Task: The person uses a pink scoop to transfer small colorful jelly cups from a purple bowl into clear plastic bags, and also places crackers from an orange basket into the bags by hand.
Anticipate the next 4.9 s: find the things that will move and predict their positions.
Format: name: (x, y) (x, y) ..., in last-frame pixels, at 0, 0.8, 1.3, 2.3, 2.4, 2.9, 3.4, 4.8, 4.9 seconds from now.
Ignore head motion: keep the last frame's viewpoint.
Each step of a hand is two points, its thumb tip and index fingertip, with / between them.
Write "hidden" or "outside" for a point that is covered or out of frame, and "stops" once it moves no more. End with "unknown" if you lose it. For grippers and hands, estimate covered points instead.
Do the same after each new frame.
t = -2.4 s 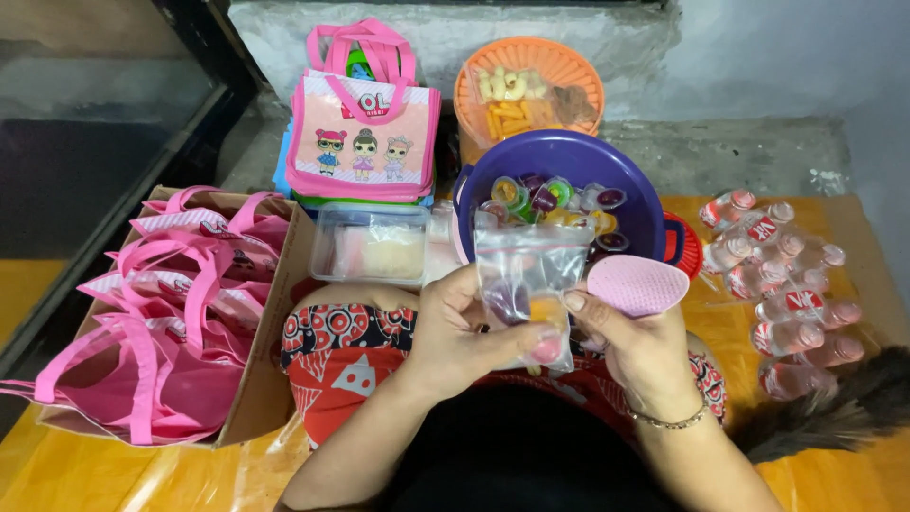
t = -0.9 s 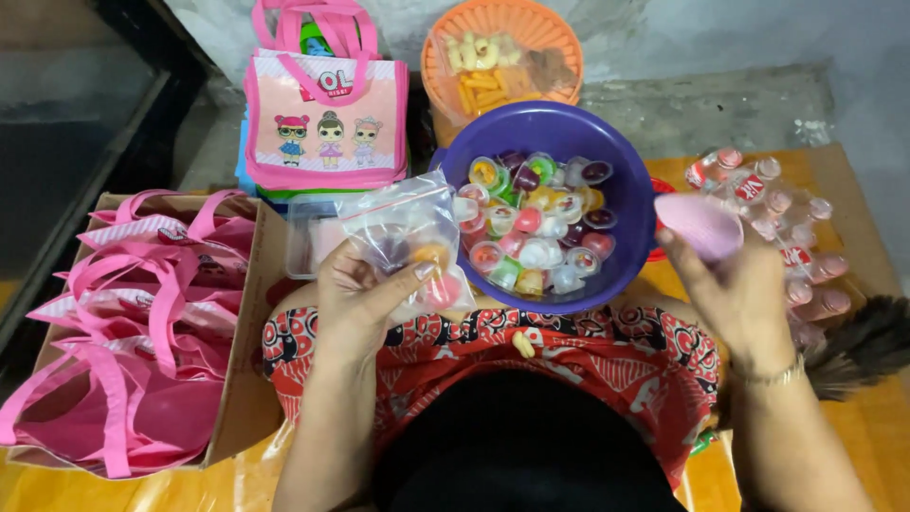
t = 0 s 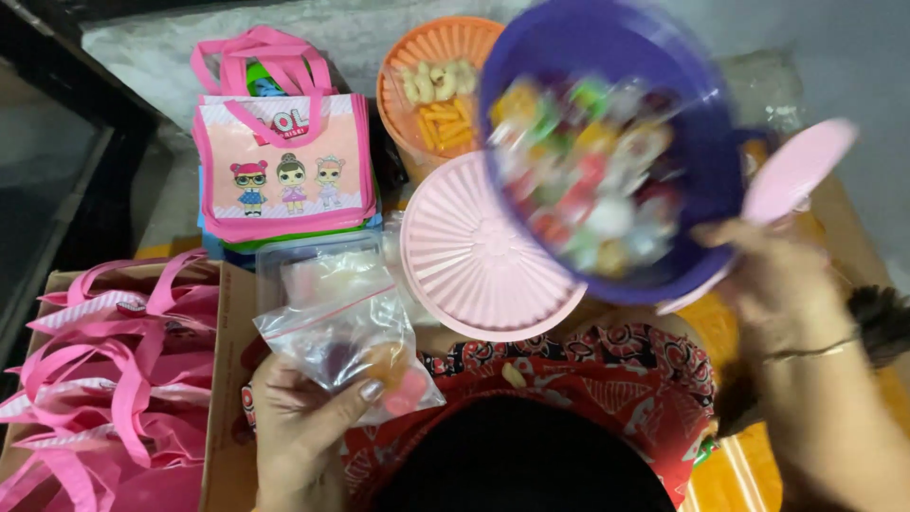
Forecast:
clear zip bag of jelly cups: (351, 348) (373, 298) (397, 301) (475, 339) (479, 330) (500, 293) (494, 289) stops
pink plastic scoop: (779, 192) (685, 130) (658, 136) (627, 217) (625, 222) (617, 242) stops
left hand: (379, 385)/(353, 345) (399, 318)/(384, 297) (416, 328)/(398, 293) (494, 355)/(474, 329) (501, 352)/(481, 329) (513, 315)/(498, 286) (507, 307)/(494, 260) (487, 272)/(487, 262) (486, 269)/(487, 260)
right hand: (698, 237)/(702, 188) (651, 160)/(662, 148) (645, 169)/(646, 174) (614, 243)/(642, 215) (620, 231)/(646, 210) (531, 288)/(529, 259) (523, 265)/(523, 261) (496, 262)/(493, 254) (497, 261)/(493, 254)

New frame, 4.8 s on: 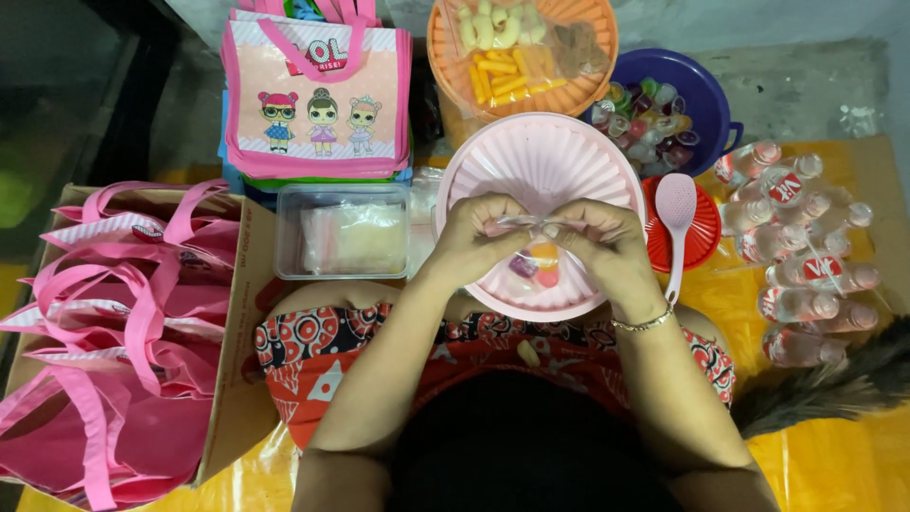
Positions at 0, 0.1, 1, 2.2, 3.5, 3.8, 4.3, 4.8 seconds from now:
left hand: (532, 239)/(534, 227) (531, 235)/(534, 226) (534, 230)/(534, 223) (519, 236)/(520, 227) (514, 233)/(506, 234) (544, 259)/(536, 231) (511, 245)/(504, 246) (522, 251)/(520, 214)
right hand: (544, 229)/(542, 220) (545, 228)/(542, 220) (550, 223)/(546, 215) (539, 250)/(542, 218) (571, 220)/(574, 224) (564, 232)/(568, 238) (569, 244)/(566, 242) (558, 215)/(561, 218)

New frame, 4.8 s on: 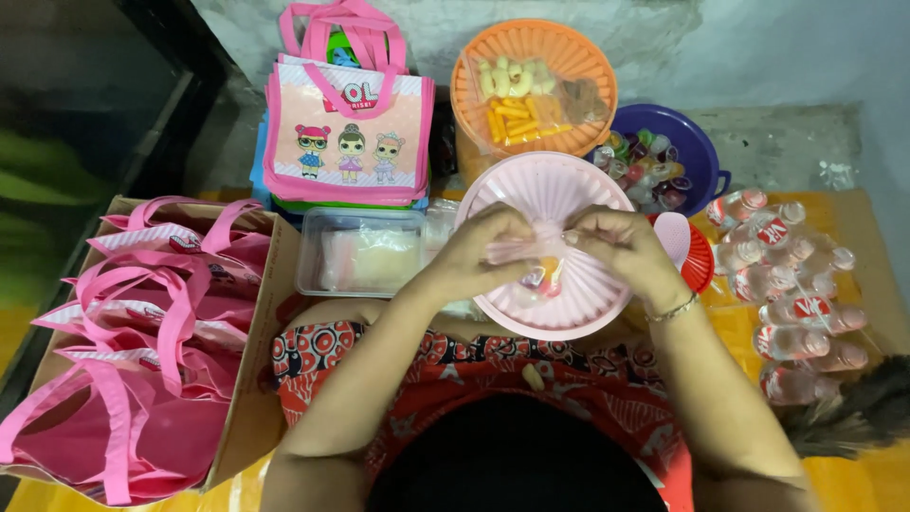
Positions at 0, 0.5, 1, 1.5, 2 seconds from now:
clear zip bag of jelly cups: (535, 266) (531, 238) (549, 238) (552, 115) (531, 98)
left hand: (531, 270)/(531, 236) (498, 212)/(502, 207) (529, 212)/(523, 214) (513, 109)/(511, 99) (496, 88)/(488, 88)
right hand: (564, 240)/(567, 243) (574, 238)/(549, 215) (575, 243)/(567, 232) (580, 116)/(589, 101) (552, 102)/(565, 91)

